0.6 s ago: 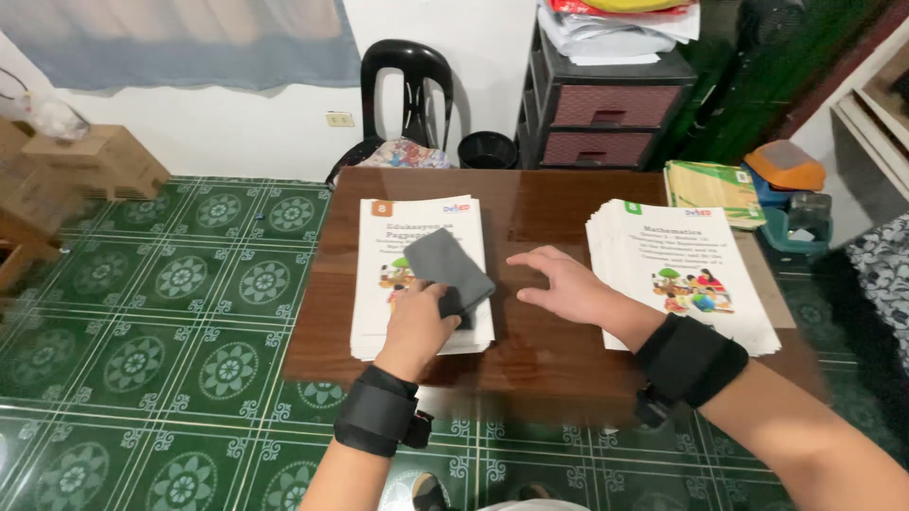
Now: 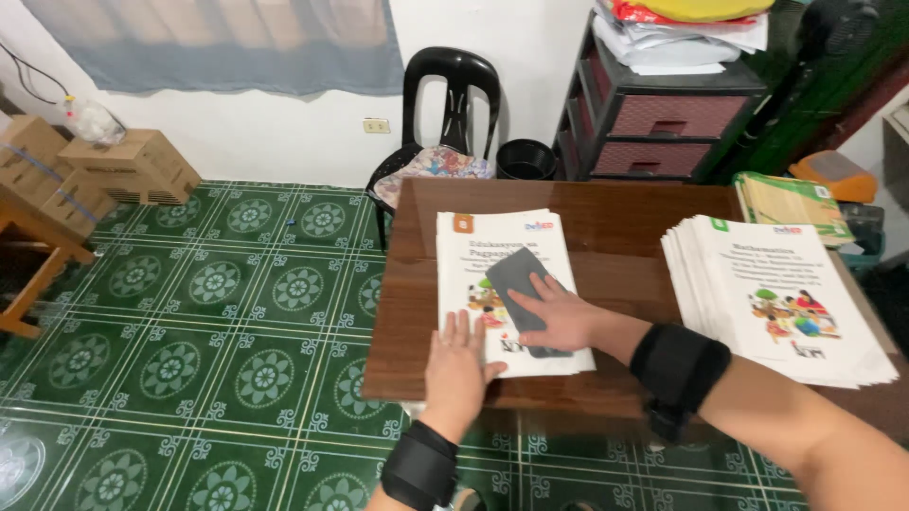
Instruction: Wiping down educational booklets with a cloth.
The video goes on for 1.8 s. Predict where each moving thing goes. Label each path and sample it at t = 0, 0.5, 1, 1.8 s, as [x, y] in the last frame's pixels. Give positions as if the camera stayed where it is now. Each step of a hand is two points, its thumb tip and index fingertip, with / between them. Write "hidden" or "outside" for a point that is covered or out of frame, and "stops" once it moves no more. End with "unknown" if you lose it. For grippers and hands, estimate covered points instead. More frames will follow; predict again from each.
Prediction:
gray folded cloth: [527, 295] [472, 259] [544, 232] [606, 341]
left hand: [504, 367]/[478, 317] [503, 368]/[473, 319] [502, 366]/[472, 320] [513, 388]/[513, 339]
right hand: [521, 343]/[511, 292] [467, 290]/[460, 251] [527, 255]/[534, 222] [631, 379]/[607, 347]

